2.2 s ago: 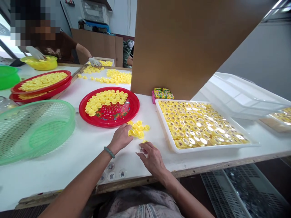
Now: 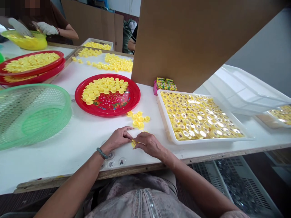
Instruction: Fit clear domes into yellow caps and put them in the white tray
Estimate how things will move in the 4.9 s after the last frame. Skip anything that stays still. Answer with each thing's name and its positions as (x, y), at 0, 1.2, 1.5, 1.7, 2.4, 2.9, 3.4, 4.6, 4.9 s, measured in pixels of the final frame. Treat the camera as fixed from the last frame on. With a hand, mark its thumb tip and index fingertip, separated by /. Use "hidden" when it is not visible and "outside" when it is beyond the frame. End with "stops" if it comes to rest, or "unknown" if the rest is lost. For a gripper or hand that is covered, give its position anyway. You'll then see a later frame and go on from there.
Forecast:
yellow cap: (134, 144) (135, 145) (144, 138) (145, 138) (147, 135) stops
clear printed dome: (134, 142) hidden hidden hidden (147, 134) stops
yellow cap: (135, 123) (135, 123) (135, 123) (137, 124) (126, 134) stops
left hand: (133, 140)/(135, 129) (138, 141)/(136, 136) (139, 130)/(138, 126) (136, 126)/(139, 123) (128, 132)/(127, 133) (133, 142)/(132, 136) (132, 141)/(130, 140) (132, 142)/(129, 134) (133, 146)/(130, 136)
right hand: (135, 147)/(133, 142) (138, 144)/(134, 140) (146, 140)/(144, 139) (146, 140)/(144, 137) (131, 149)/(129, 147) (137, 142)/(135, 134) (134, 139)/(135, 140) (131, 145)/(132, 139) (132, 150)/(127, 142)

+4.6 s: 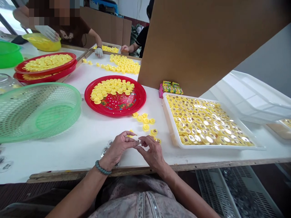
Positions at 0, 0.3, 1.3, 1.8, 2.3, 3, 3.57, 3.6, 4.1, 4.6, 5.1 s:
yellow cap: (131, 133) (131, 133) (134, 138) (134, 138) (145, 141) (148, 142) stops
clear printed dome: (139, 142) (137, 144) (141, 139) (135, 137) (140, 139) (148, 141) stops
yellow cap: (135, 115) (135, 115) (135, 115) (135, 115) (135, 115) (135, 115) (122, 127) (122, 128) (121, 133) (128, 141) (128, 137)
clear printed dome: hidden hidden hidden hidden hidden (117, 154) (117, 154) (117, 154) (120, 155) (132, 154) (131, 148)
yellow cap: (140, 118) (140, 118) (140, 118) (140, 118) (140, 118) (138, 119) (128, 130) (128, 131) (130, 129) stops
left hand: (138, 142)/(134, 135) (138, 146)/(136, 136) (133, 141)/(136, 136) (133, 138)/(134, 135) (132, 136)/(133, 133) (132, 125)/(133, 115) (123, 130)/(124, 125) (121, 130)/(123, 125) (120, 134)/(122, 131) (127, 140)/(128, 139) (125, 140)/(127, 140)
right hand: (137, 146)/(138, 140) (137, 151)/(133, 143) (138, 141)/(139, 136) (136, 141)/(135, 140) (143, 142)/(146, 144) (137, 119)/(137, 113) (128, 127)/(126, 121) (128, 127)/(126, 121) (123, 160)/(123, 161) (135, 158)/(134, 159) (136, 150)/(132, 147)

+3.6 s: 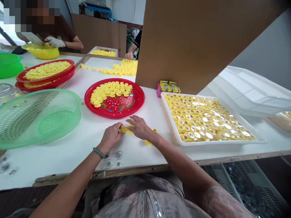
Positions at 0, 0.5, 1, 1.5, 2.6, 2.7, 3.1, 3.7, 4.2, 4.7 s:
yellow cap: (123, 129) (122, 134) (129, 142) (129, 137) (129, 137) (129, 137) (129, 137) (130, 137) (134, 141) (138, 142)
clear printed dome: (119, 155) (122, 156) (134, 154) (132, 149) (130, 150) (132, 148) (134, 146) (143, 148) (146, 146) (138, 140)
left hand: (122, 131)/(124, 126) (121, 135)/(123, 132) (128, 140)/(129, 140) (126, 140)/(128, 140) (131, 148)/(131, 149) (131, 146)/(132, 148) (133, 146)/(133, 147) (130, 137)/(130, 134) (130, 142)/(133, 137) (134, 142)/(138, 138)
right hand: (128, 128)/(127, 122) (125, 160)/(125, 162) (136, 158)/(136, 159) (137, 150)/(134, 147) (134, 151)/(130, 152) (135, 149)/(133, 150) (136, 148)/(134, 143) (141, 151)/(141, 148) (144, 151)/(146, 147) (141, 143)/(137, 140)

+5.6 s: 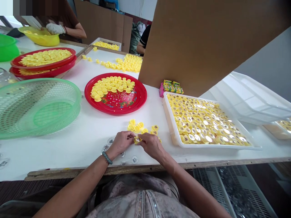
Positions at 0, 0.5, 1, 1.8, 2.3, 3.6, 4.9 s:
yellow cap: (137, 140) (138, 141) (138, 144) (152, 143) stops
clear printed dome: (137, 139) (138, 140) (143, 141) (152, 141) stops
yellow cap: (130, 127) (130, 127) (130, 127) (130, 127) (130, 127) (133, 127) (132, 137)
yellow cap: (132, 122) (132, 122) (132, 122) (132, 122) (132, 122) (136, 122) (130, 131)
left hand: (135, 139)/(136, 139) (136, 138)/(138, 137) (142, 140)/(137, 138) (125, 154)/(125, 154) (121, 146)/(123, 149) (137, 130)/(137, 124) (138, 157)/(138, 144)
right hand: (140, 142)/(138, 139) (140, 143)/(139, 143) (139, 144)/(140, 143) (135, 161)/(136, 163) (137, 154)/(135, 154) (142, 153)/(138, 147) (139, 162)/(135, 150)

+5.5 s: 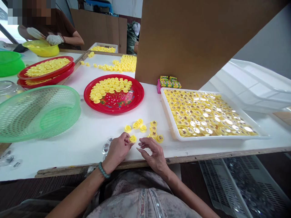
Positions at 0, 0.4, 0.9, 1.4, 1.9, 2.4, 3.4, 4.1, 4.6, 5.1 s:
clear printed dome: (142, 144) (144, 144) (143, 142) (136, 143) (135, 142) (136, 146) (140, 148) (144, 145) (142, 143) (136, 138)
left hand: (133, 142)/(131, 139) (130, 141)/(136, 134) (131, 140)/(132, 140) (135, 144)/(134, 143) (135, 144)/(133, 143) (136, 144)/(138, 144) (139, 148)/(138, 147) (132, 143)/(139, 136) (135, 143)/(140, 136) (131, 138)/(137, 132)
right hand: (141, 149)/(140, 141) (140, 148)/(142, 142) (142, 146)/(141, 138) (139, 147)/(143, 133) (140, 143)/(142, 135) (138, 149)/(137, 138) (142, 150)/(144, 141) (142, 149)/(142, 144) (142, 147)/(140, 140) (141, 139)/(133, 138)

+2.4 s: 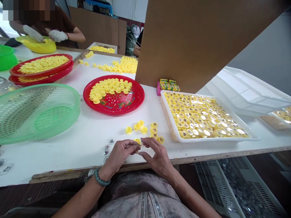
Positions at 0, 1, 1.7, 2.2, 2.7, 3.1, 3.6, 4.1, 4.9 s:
yellow cap: (137, 142) (137, 142) (136, 142) (137, 143) (136, 141) (137, 141) (142, 147) hidden hidden
clear printed dome: (139, 147) (143, 149) (146, 147) (144, 144) (137, 140) (137, 140) (142, 146) hidden hidden
left hand: (139, 146)/(140, 146) (142, 149)/(141, 148) (134, 145)/(141, 137) (136, 144)/(141, 137) (133, 139)/(138, 133) (137, 140)/(137, 134) (140, 144)/(141, 139) (129, 131)/(130, 129) (121, 142)/(122, 143)
right hand: (141, 151)/(140, 140) (144, 151)/(147, 143) (144, 151)/(144, 146) (144, 148)/(142, 142) (142, 141)/(134, 139) (141, 141)/(137, 142) (144, 146)/(143, 148) (131, 155)/(130, 152) (129, 158)/(129, 159)

